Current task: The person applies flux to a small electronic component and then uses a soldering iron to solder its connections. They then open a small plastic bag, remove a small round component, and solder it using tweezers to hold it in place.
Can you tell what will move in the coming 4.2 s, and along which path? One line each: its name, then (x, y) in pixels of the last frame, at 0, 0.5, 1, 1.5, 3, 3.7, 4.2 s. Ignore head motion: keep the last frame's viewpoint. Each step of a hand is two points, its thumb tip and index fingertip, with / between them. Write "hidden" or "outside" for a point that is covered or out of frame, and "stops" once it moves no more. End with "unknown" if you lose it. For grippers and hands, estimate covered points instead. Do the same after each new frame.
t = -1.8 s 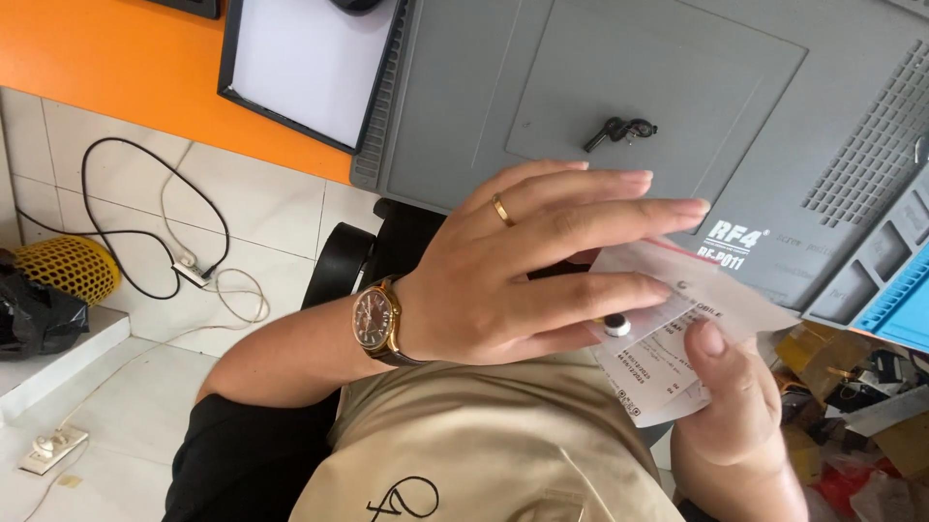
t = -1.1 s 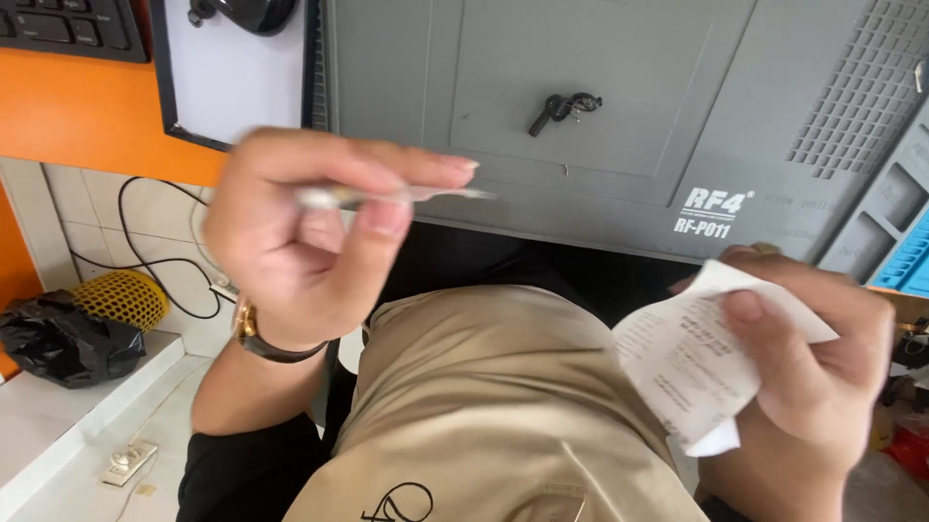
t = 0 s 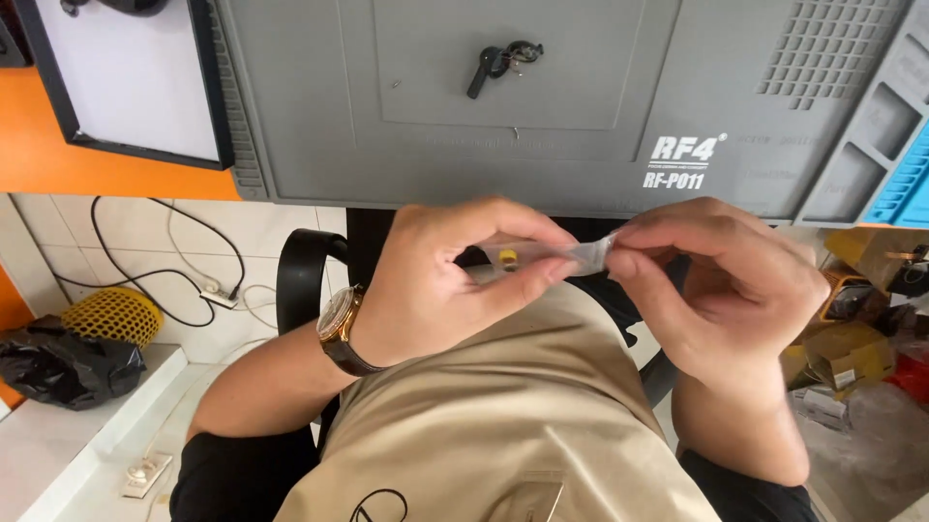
small clear zip bag: (549, 257) (570, 235) (566, 225) (570, 223) (504, 263) (504, 297) (464, 326)
small yellow round component: (508, 258) hidden hidden hidden hidden (480, 306) (425, 335)
left hand: (566, 270)/(565, 245) (560, 245)/(586, 222) (559, 241)/(579, 203) (558, 233)/(583, 194) (469, 294)/(457, 314) (519, 270)/(545, 245) (496, 290)/(509, 283)
right hand: (608, 236)/(628, 238) (600, 214)/(617, 213) (597, 215)/(599, 211) (597, 220)/(607, 218) (511, 310)/(513, 292) (564, 283)/(558, 251) (512, 327)/(517, 284)

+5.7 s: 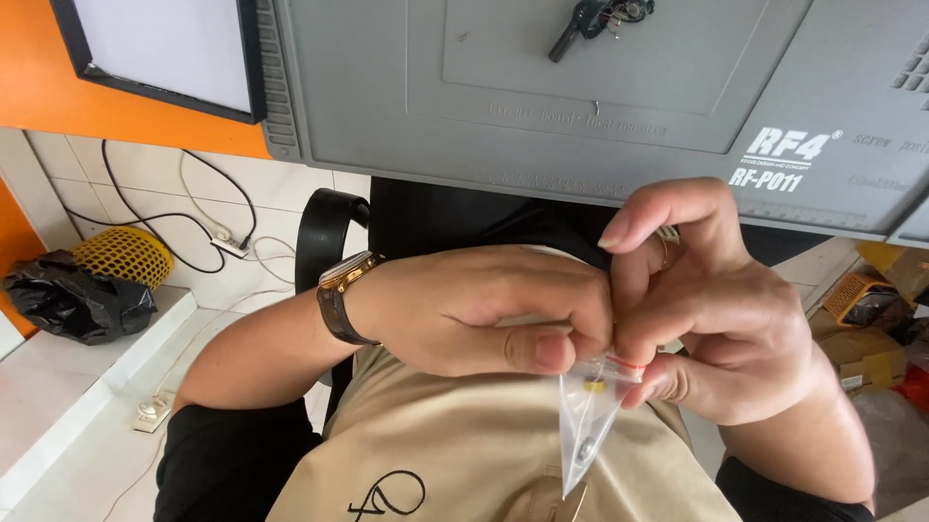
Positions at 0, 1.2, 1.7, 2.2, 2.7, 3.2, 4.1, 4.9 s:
small clear zip bag: (589, 413) hidden hidden (650, 13) (831, 175) (838, 170) hidden hidden
right hand: (637, 381)/(618, 365) outside/(902, 84) (918, 51)/(899, 55) (828, 138)/(832, 92) (768, 175)/(752, 153) (697, 278)/(805, 133) (706, 267)/(669, 252) (922, 72)/(892, 57)

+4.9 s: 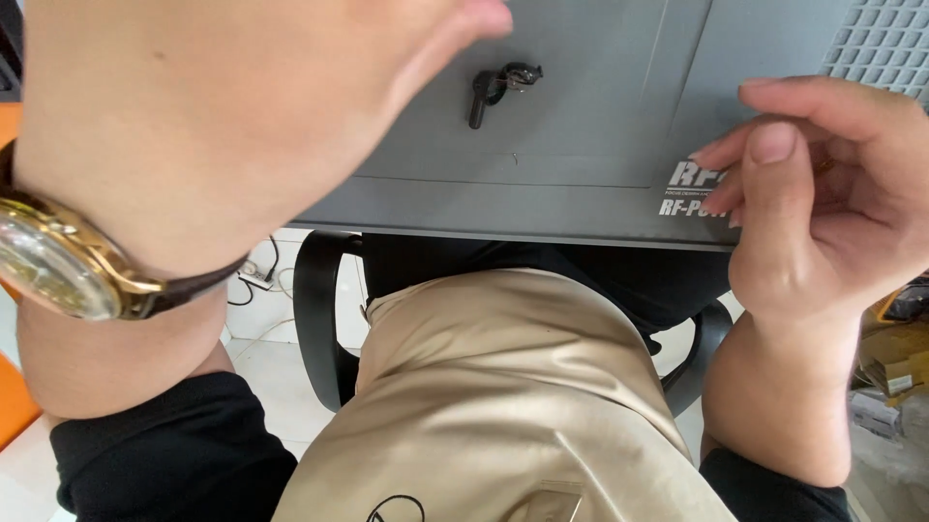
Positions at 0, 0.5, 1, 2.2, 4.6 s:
silver button cell battery: hidden hidden (661, 62) (576, 123) (576, 123)
right hand: (781, 115)/(764, 98) (899, 43)/(842, 71) (679, 68)/(675, 47) (608, 258)/(602, 246) (851, 310)/(885, 312)

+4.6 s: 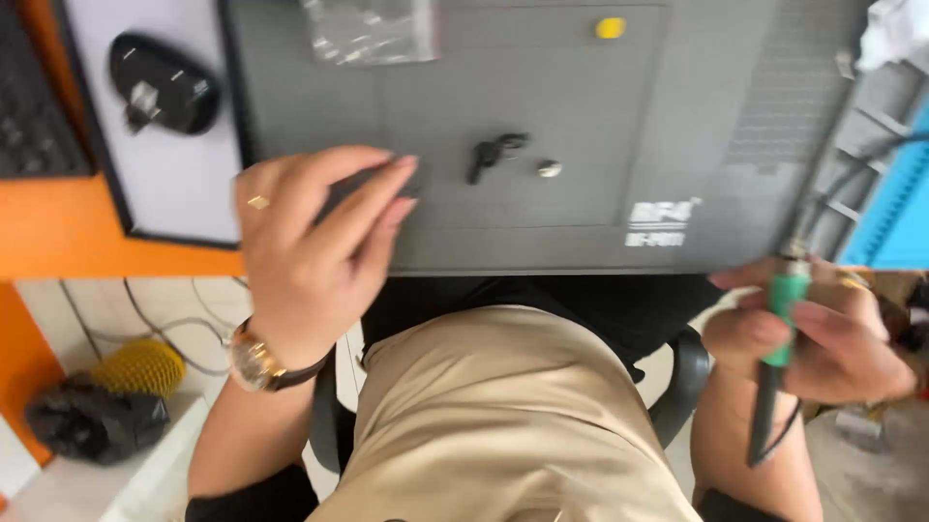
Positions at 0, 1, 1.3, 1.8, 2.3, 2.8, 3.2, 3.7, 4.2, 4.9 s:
green-handled soldering iron: (782, 319) outside outside outside (725, 367) (734, 259) (728, 257) (721, 249) (723, 244) (705, 362)
metal tweezers: hidden hidden hidden hidden (468, 351) (432, 297) (423, 289) (437, 323) (467, 354) (460, 266)
left hand: (407, 188)/(409, 162) (449, 227)/(443, 192) (442, 227)/(437, 198) (474, 284)/(476, 251) (500, 315)/(512, 295) (459, 255)/(468, 247) (454, 243)/(471, 242) (474, 244)/(494, 246) (484, 260)/(491, 261) (502, 279)/(517, 267)
right hand: (784, 310)/(810, 310) outside outside outside (797, 457)/(672, 326) (698, 251)/(727, 236) (698, 260)/(713, 240) (703, 255)/(708, 233) (700, 249)/(707, 228) (595, 311)/(655, 330)

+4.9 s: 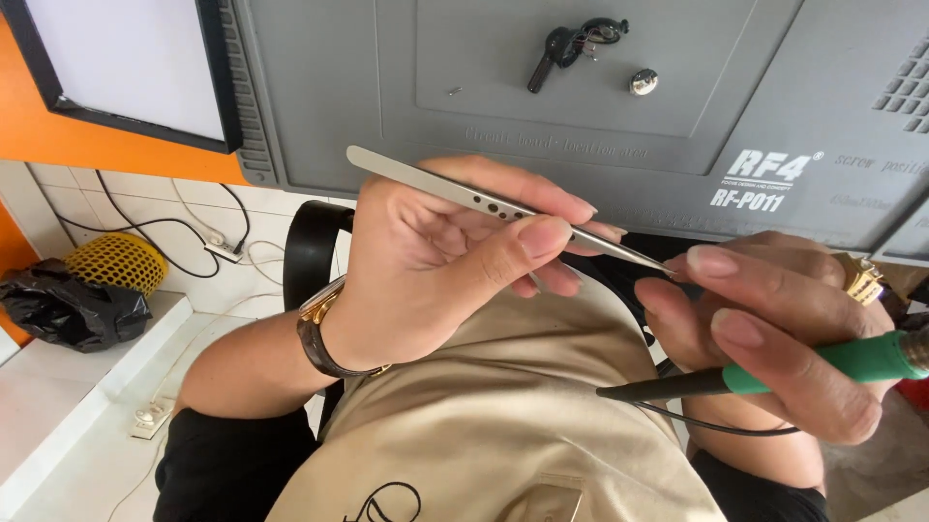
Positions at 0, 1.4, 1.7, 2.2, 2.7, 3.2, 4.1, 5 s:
green-handled soldering iron: (798, 368) (747, 269) (738, 263) (731, 259) (716, 258) (712, 262) (713, 263) (727, 273)
metal tweezers: (501, 209) (507, 191) (509, 189) (508, 188) (513, 186) stops
left hand: (560, 235)/(577, 219) (550, 137)/(570, 116) (548, 134)/(573, 116) (538, 131)/(572, 118) (545, 129)/(577, 113) (556, 130)/(582, 113) (553, 126)/(579, 110) (564, 126)/(590, 105)
right hand: (648, 280)/(742, 320) (682, 206)/(714, 206) (676, 204)/(721, 202) (671, 203)/(715, 195) (663, 199)/(695, 181) (658, 198)/(697, 193) (657, 201)/(704, 193) (676, 210)/(731, 206)

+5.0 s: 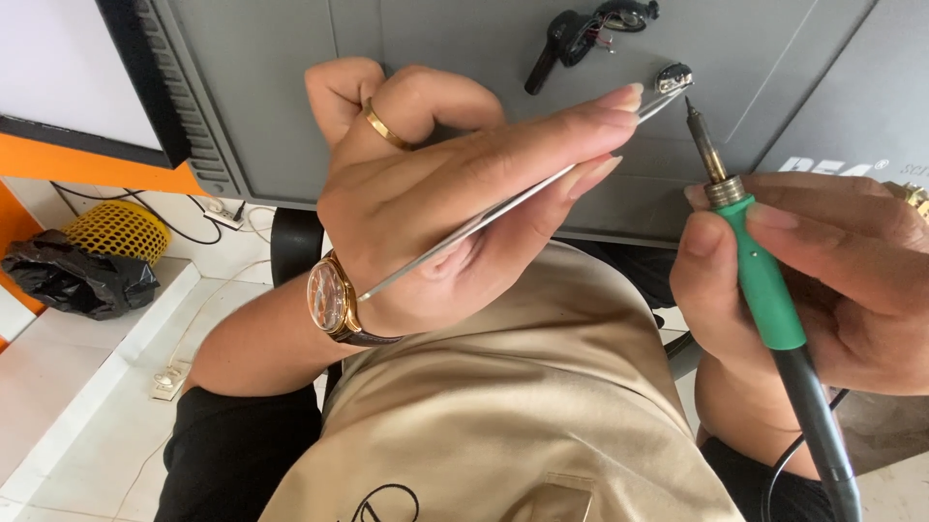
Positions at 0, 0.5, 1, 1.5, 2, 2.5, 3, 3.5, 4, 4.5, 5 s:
left hand: (580, 125)/(616, 100) (582, 119)/(614, 97) (592, 117)/(620, 92) (583, 121)/(618, 95) (568, 121)/(614, 94) (576, 115)/(612, 93) (562, 116)/(603, 96) (553, 131)/(605, 105) (556, 120)/(600, 94) (558, 118)/(601, 92) (542, 123)/(593, 111)
right hand: (710, 211)/(783, 216) (703, 201)/(754, 192) (706, 200)/(756, 198) (728, 205)/(777, 206) (706, 213)/(759, 201) (710, 198)/(750, 190) (706, 202)/(755, 198) (705, 197)/(755, 200) (703, 199)/(749, 197) (707, 203)/(755, 203) (719, 215)/(776, 223)

